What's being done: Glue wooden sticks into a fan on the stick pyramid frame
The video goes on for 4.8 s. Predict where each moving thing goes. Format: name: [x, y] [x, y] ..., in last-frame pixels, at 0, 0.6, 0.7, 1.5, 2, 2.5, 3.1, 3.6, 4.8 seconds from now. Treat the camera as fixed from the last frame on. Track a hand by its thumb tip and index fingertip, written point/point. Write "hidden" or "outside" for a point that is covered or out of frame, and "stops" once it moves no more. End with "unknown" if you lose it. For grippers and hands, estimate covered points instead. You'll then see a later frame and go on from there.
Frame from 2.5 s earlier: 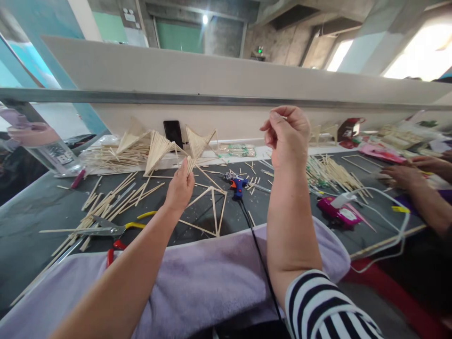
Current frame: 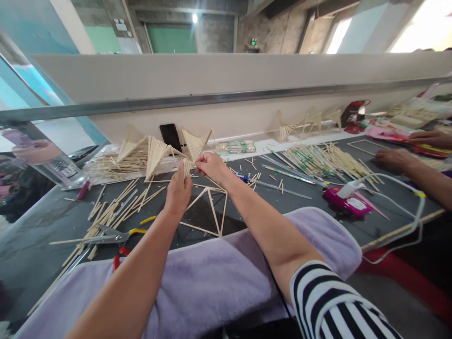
right hand: [196, 164]/[196, 165] [191, 171]/[192, 164] [190, 170]/[192, 163] [194, 173]/[196, 150] [196, 177]/[193, 152] [195, 174]/[192, 150] [199, 167]/[199, 165] [210, 165]/[208, 165] [198, 165]/[196, 166]

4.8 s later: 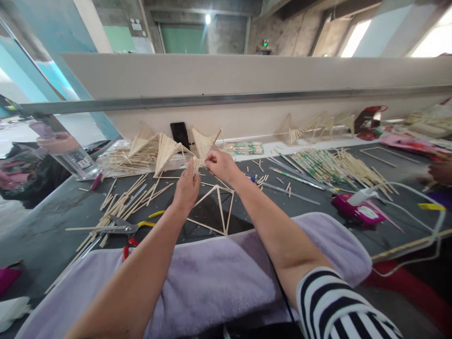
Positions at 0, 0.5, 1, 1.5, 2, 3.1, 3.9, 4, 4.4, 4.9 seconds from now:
blue hot glue gun: [252, 179] [252, 179] [252, 179] [252, 179] [252, 179] [238, 181] [236, 163] [236, 163] [230, 165] [229, 164]
right hand: [207, 163]/[205, 164] [214, 157]/[214, 158] [208, 160]/[210, 162] [222, 138]/[224, 146] [260, 179]/[261, 188] [239, 180]/[239, 183] [230, 175]/[229, 171] [229, 173]/[228, 171] [224, 173]/[225, 174] [224, 174]/[223, 168]

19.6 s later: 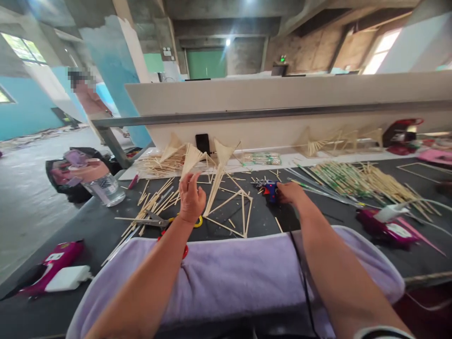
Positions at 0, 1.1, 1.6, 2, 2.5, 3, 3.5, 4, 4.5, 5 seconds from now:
left hand: [200, 189]/[199, 173] [215, 194]/[212, 185] [216, 195]/[214, 188] [216, 195]/[215, 190] [218, 194]/[216, 198] [217, 194]/[216, 201] [217, 194]/[214, 201] [217, 194]/[216, 201] [212, 190]/[214, 193] [214, 203]/[214, 205]
right hand: [274, 185]/[276, 189] [226, 169]/[223, 170] [227, 170]/[227, 175] [227, 170]/[230, 176] [227, 170]/[231, 176] [227, 170]/[230, 175] [226, 173]/[228, 175] [226, 174]/[230, 176] stops

